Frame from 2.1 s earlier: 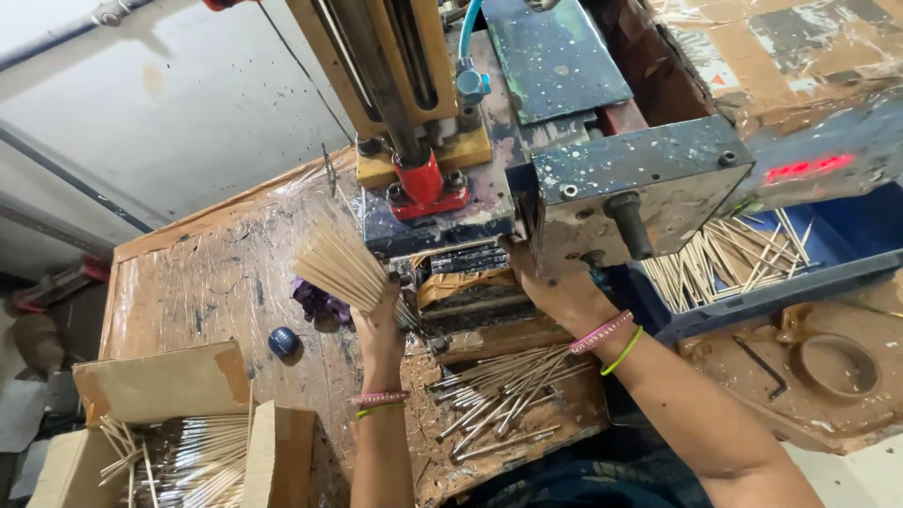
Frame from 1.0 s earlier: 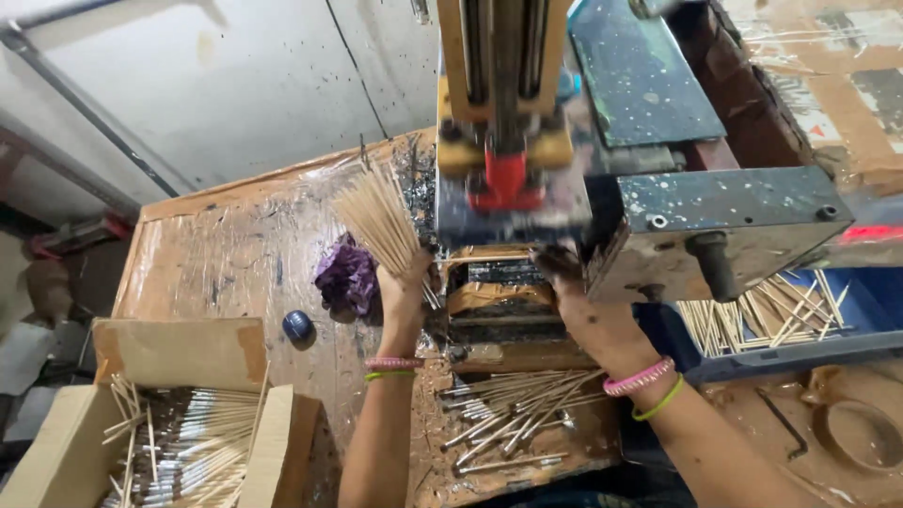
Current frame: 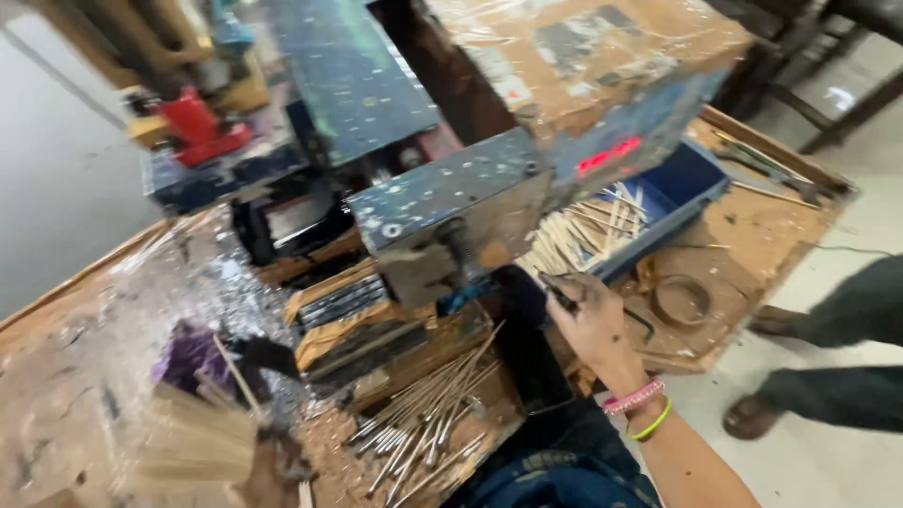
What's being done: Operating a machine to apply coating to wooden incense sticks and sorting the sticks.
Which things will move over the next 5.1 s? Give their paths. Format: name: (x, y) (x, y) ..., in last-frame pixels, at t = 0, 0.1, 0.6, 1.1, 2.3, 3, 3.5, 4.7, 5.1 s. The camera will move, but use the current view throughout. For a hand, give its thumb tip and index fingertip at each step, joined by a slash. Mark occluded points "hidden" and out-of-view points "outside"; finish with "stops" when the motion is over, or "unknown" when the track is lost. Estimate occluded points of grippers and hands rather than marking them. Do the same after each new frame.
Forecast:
fanned bundle of wooden sticks: (205, 444) (214, 450) (233, 378) (211, 309) (271, 418) (202, 313) (208, 481) (209, 315) (198, 372)
left hand: (324, 371)/(315, 363) (364, 362)/(355, 350) (283, 402)/(273, 381) (266, 320)/(265, 318) (319, 440)/(306, 402) (274, 327)/(254, 311) (325, 490)/(311, 469) (265, 330)/(265, 331) (263, 357)/(254, 359)
right hand: (550, 300)/(547, 283) (574, 299)/(584, 274) (407, 338)/(393, 330) (417, 299)/(398, 281) (416, 353)/(407, 352) (416, 316)/(399, 289) (530, 290)/(527, 267) (415, 295)/(410, 277) (426, 301)/(407, 279)

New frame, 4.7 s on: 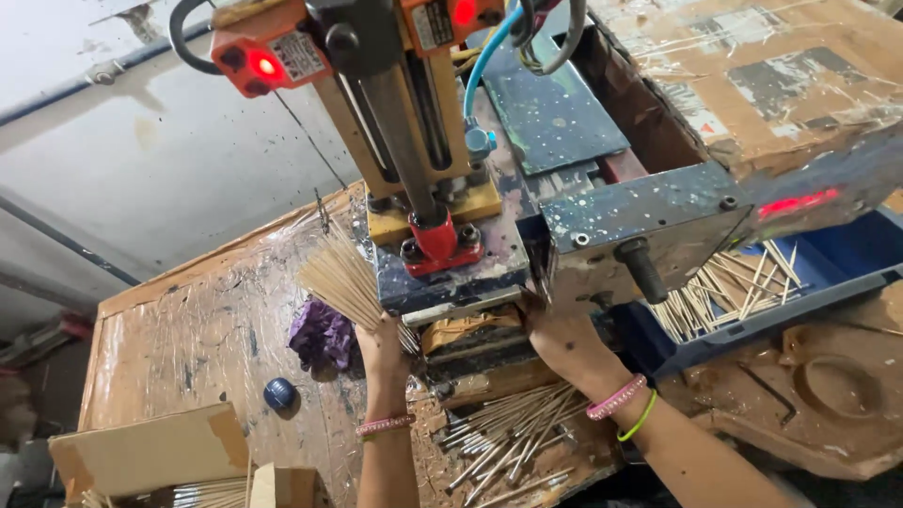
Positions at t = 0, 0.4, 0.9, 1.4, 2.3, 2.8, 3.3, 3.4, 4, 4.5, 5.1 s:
fanned bundle of wooden sticks: (347, 285) (334, 330) (445, 392) (355, 278) (388, 380) (446, 397) (349, 279) (352, 277) (347, 326) (464, 393) (351, 276)
thin wooden stick: hidden hidden (530, 387) (465, 287) (516, 309) hidden hidden hidden hidden hidden hidden
thin wooden stick: hidden hidden hidden hidden hidden (513, 385) (460, 284) (462, 286) (473, 300) hidden hidden
thin wooden stick: hidden hidden hidden hidden hidden hidden hidden hidden hidden (528, 380) (459, 286)
left hand: (386, 310)/(386, 310) (385, 333)/(376, 333) (462, 424)/(461, 391) (400, 299)/(399, 299) (417, 390)/(417, 387) (467, 418)/(468, 384) (398, 294)/(399, 299) (400, 295)/(399, 299) (393, 333)/(383, 330) (482, 424)/(490, 416) (399, 296)/(398, 301)
right hand: (532, 312)/(530, 293) (544, 320)/(529, 295) (561, 379)/(550, 363) (539, 305)/(517, 284) (573, 325)/(571, 309) (543, 380)/(529, 361) (530, 295)/(510, 278) (532, 305)/(513, 282) (544, 307)/(534, 293) (554, 370)/(541, 360) (533, 303)/(511, 278)

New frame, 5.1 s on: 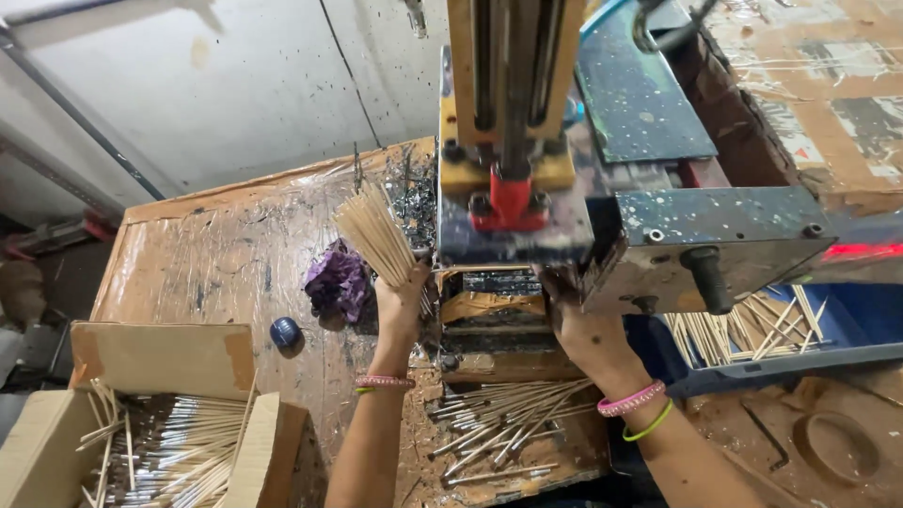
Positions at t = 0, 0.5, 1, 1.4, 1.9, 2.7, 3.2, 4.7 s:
fanned bundle of wooden sticks: (378, 237) (380, 248) (437, 367) (369, 263) (395, 229) (369, 349) (372, 261) (471, 357)
thin wooden stick: hidden hidden (504, 364) (485, 299) hidden hidden hidden hidden
left hand: (422, 267)/(420, 271) (422, 272)/(417, 267) (466, 395)/(472, 370) (410, 293)/(410, 292) (432, 260)/(430, 255) (409, 373)/(412, 364) (416, 293)/(412, 283) (474, 400)/(486, 383)
right hand: (560, 300)/(542, 271) (564, 294)/(544, 266) (623, 383)/(620, 350) (544, 321)/(526, 298) (561, 297)/(543, 266) (676, 367)/(683, 338) (547, 313)/(520, 287) (574, 362)/(561, 350)

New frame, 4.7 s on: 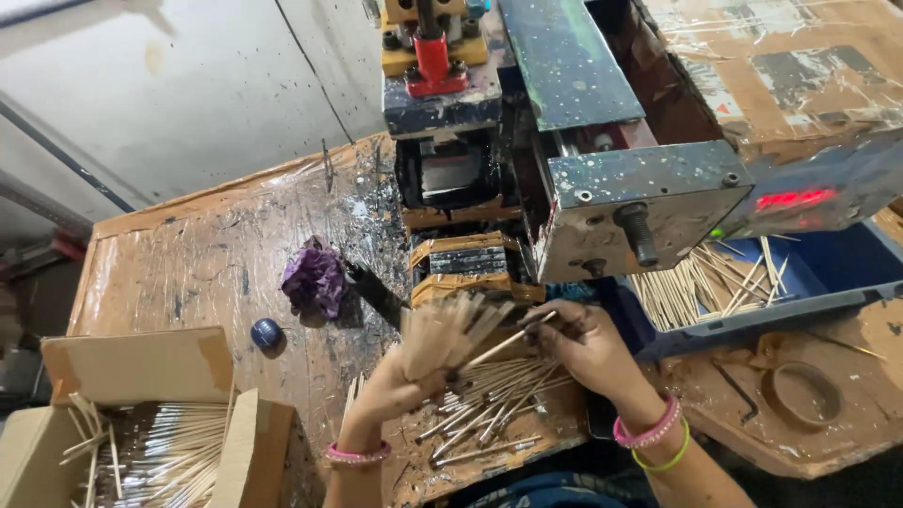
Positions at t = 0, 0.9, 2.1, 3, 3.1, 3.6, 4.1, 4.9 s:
fanned bundle of wooden sticks: (440, 339) (355, 234) (333, 239) (352, 267) (382, 323) (446, 368) (347, 237) (333, 290)
thin wooden stick: hidden hidden (446, 255) (450, 255) (459, 273) hidden hidden hidden
thin wooden stick: hidden hidden hidden hidden hidden (499, 355) (454, 255) (455, 277)
left hand: (446, 380)/(456, 362) (393, 257)/(394, 259) (381, 265)/(380, 264) (394, 281)/(400, 292) (404, 334)/(409, 337) (444, 380)/(442, 381) (393, 254)/(393, 262) (379, 306)/(382, 311)
right hand: (536, 333)/(523, 323) (525, 280)/(511, 258) (503, 267)/(482, 252) (518, 278)/(511, 263) (546, 300)/(545, 293) (519, 350)/(509, 335) (516, 270)/(496, 247) (541, 297)/(534, 283)

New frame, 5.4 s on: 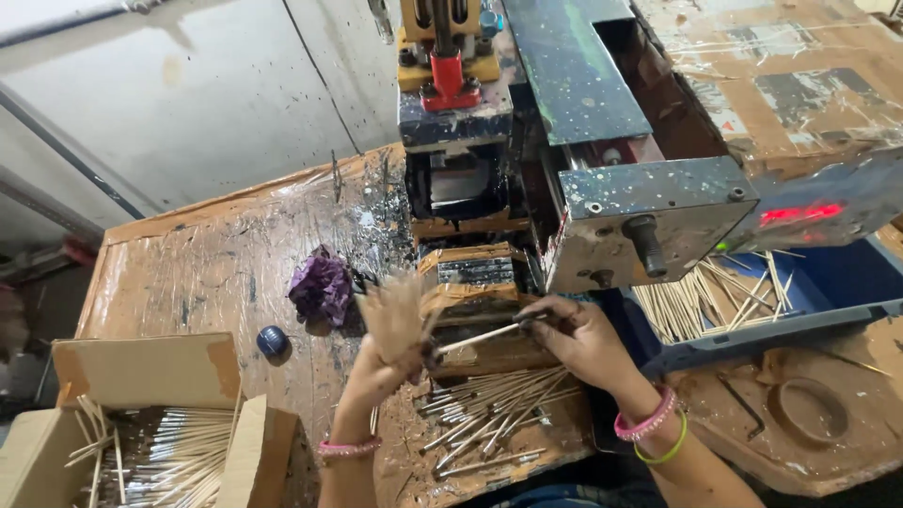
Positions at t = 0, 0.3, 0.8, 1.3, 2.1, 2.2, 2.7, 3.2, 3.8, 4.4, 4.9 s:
fanned bundle of wooden sticks: (395, 317) (348, 236) (356, 232) (333, 297) (349, 232) (354, 232) (356, 232) (328, 311) (340, 250) (357, 234) (332, 294)
thin wooden stick: (483, 336) (454, 254) (465, 264) (478, 275) hidden hidden hidden hidden hidden hidden hidden
thin wooden stick: hidden hidden hidden hidden hidden hidden hidden hidden (449, 265) (468, 268) (485, 271)
left hand: (429, 353)/(431, 347) (394, 255)/(392, 263) (394, 256)/(395, 263) (377, 313)/(380, 311) (394, 259)/(392, 265) (399, 259)/(401, 260) (391, 254)/(396, 263) (365, 336)/(373, 338) (384, 272)/(385, 275) (390, 261)/(394, 262) (374, 313)/(370, 310)
right hand: (533, 329)/(523, 317) (511, 267)/(496, 246) (521, 283)/(509, 257) (560, 299)/(559, 294) (515, 266)/(494, 248) (528, 277)/(502, 248) (520, 283)/(513, 261) (634, 306)/(628, 287) (514, 285)/(482, 265) (523, 283)/(506, 252) (567, 305)/(565, 300)

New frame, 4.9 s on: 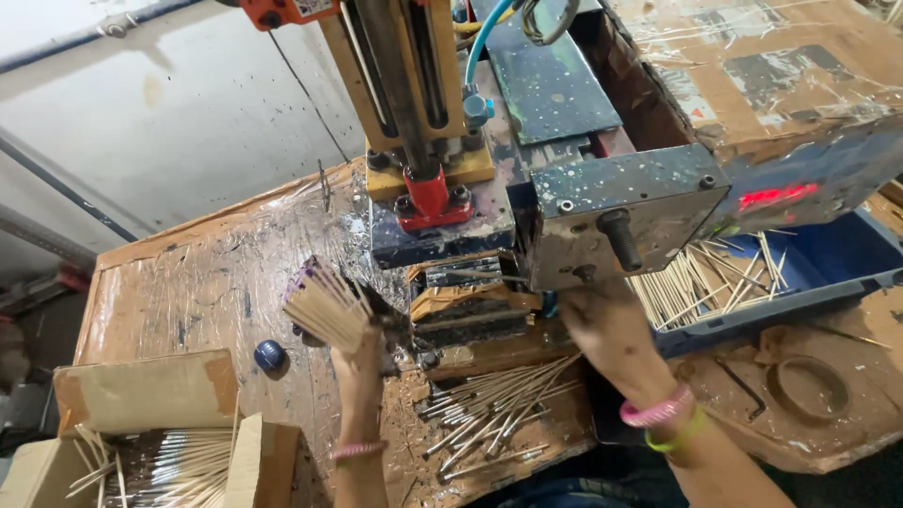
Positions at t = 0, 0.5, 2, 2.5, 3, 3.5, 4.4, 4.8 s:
fanned bundle of wooden sticks: (330, 308) (369, 303) (334, 355) (346, 274) (357, 248) (356, 271) (329, 265) (352, 250)
thin wooden stick: hidden hidden hidden (444, 286) (449, 275) (455, 264) hidden hidden
left hand: (374, 324)/(370, 321) (405, 326)/(411, 324) (364, 368)/(368, 365) (384, 295)/(388, 301) (394, 266)/(397, 270) (395, 286)/(403, 296) (377, 284)/(383, 290) (391, 268)/(396, 276)
right hand: (567, 304)/(564, 299) (518, 323)/(507, 309) (655, 319)/(665, 300) (517, 283)/(489, 273) (527, 292)/(506, 260) (512, 278)/(503, 259) (516, 289)/(483, 267) (522, 287)/(501, 258)

